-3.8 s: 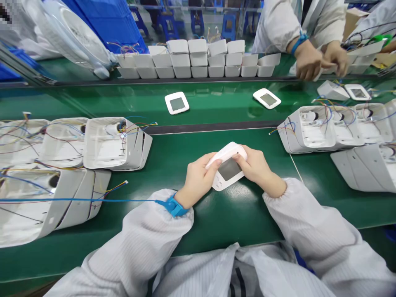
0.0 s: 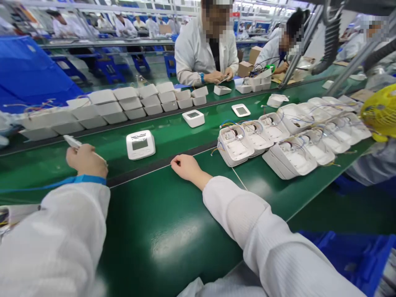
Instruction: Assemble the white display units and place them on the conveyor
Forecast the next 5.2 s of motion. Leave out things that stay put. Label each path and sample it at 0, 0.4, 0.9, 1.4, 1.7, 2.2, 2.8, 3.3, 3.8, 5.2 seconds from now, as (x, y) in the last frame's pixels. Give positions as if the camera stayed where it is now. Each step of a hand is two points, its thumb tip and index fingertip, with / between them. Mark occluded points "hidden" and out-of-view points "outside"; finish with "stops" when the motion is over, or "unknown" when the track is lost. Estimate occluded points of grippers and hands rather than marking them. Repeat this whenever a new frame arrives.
white display front panel: (77, 145) (145, 213) (161, 222) (160, 221) (135, 214) (136, 222) (139, 225) (139, 223) (142, 226) (145, 229)
white wired rear housing: (275, 126) (275, 126) (295, 119) (300, 109) (242, 141) (181, 220) (171, 229) stops
left hand: (95, 142)/(87, 141) (116, 210)/(151, 190) (148, 213)/(169, 197) (147, 214)/(169, 197) (112, 218)/(142, 190) (129, 228)/(155, 201) (149, 228)/(159, 203) (154, 225)/(164, 202) (161, 227)/(172, 207) (164, 230)/(174, 215)
right hand: (174, 163)/(172, 167) (195, 152)/(193, 151) (296, 129)/(297, 128) (304, 120)/(306, 118) (261, 160)/(259, 158) (207, 196)/(210, 204) (175, 198)/(174, 201) (175, 199)/(180, 201) (165, 208)/(172, 212) (163, 211)/(157, 196)

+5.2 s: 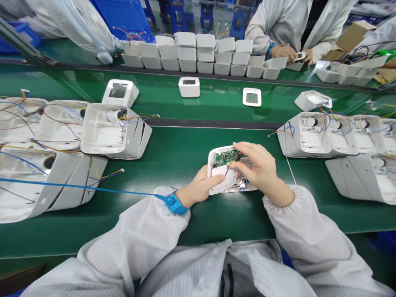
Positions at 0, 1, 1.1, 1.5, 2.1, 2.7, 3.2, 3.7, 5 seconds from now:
white display front panel: (224, 167) (225, 158) (220, 157) (216, 153) (216, 153) (229, 154) (224, 153) (233, 156) (237, 170)
white wired rear housing: (235, 181) (235, 181) (235, 181) (235, 181) (235, 181) (235, 181) (235, 181) (236, 178) (233, 161)
left hand: (228, 177)/(233, 170) (232, 182)/(225, 141) (231, 182)/(225, 142) (219, 179)/(224, 148) (216, 177)/(223, 148) (225, 177)/(230, 149) (219, 174)/(227, 150) (233, 180)/(225, 142) (226, 158)/(226, 159)
right hand: (230, 162)/(231, 147) (235, 162)/(234, 165) (234, 165)/(231, 167) (224, 162)/(225, 162) (225, 161)/(223, 162) (226, 160)/(224, 162) (231, 177)/(229, 177) (231, 166)/(230, 167) (235, 149)/(234, 141)

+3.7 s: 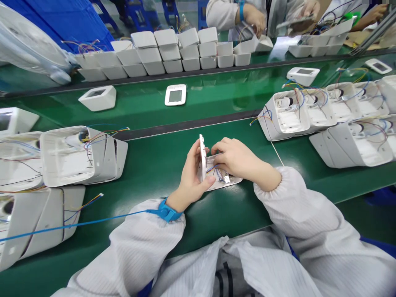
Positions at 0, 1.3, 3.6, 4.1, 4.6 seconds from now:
white display front panel: (202, 158) (214, 169) (204, 105) (199, 94) (199, 94)
white wired rear housing: (222, 175) (213, 160) (207, 109) (201, 99) (201, 99)
white display front panel: (176, 95) (176, 95) (176, 95) (162, 80) (147, 65)
left hand: (215, 179)/(201, 142) (206, 158)/(209, 158) (174, 102)/(165, 98) unknown
right hand: (215, 164)/(215, 165) (212, 147)/(212, 139) (215, 111)/(215, 113) (207, 118)/(204, 120) (210, 119)/(207, 120)

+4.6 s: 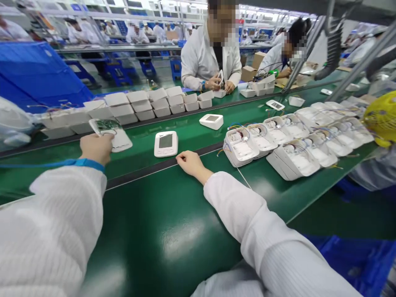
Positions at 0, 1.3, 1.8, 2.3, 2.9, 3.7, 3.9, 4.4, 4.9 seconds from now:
white display front panel: (111, 134) (147, 217) (119, 224) (116, 231) (117, 233) (142, 226) (142, 227) (140, 228) (135, 236)
white wired rear housing: (299, 158) hidden (194, 225) (185, 232) stops
left hand: (113, 133)/(114, 129) (158, 199)/(179, 189) (136, 200)/(166, 186) (147, 213)/(172, 195) (145, 219)/(168, 200) (160, 227)/(172, 208) (160, 229)/(175, 209) (160, 227)/(178, 211) (162, 225)/(180, 211)

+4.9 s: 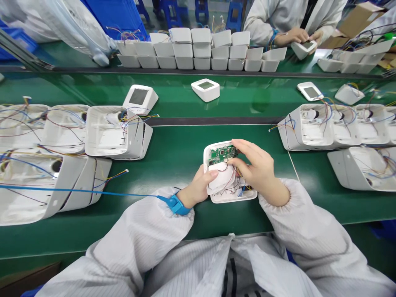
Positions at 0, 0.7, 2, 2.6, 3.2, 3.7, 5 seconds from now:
white display front panel: (220, 166) (224, 152) (212, 156) (212, 155) (215, 157) (222, 164) (228, 166)
white wired rear housing: (233, 188) (233, 188) (233, 188) (233, 188) (233, 188) (233, 183) (230, 172)
left hand: (219, 171)/(229, 166) (227, 178)/(220, 139) (214, 181)/(218, 147) (214, 178)/(218, 145) (217, 182)/(220, 146) (228, 188)/(222, 148) (232, 184)/(229, 154)
right hand: (229, 158)/(228, 142) (231, 160)/(227, 156) (219, 162)/(221, 166) (220, 164)/(220, 169) (226, 175)/(223, 179) (227, 167)/(230, 171) (229, 144)/(229, 137)

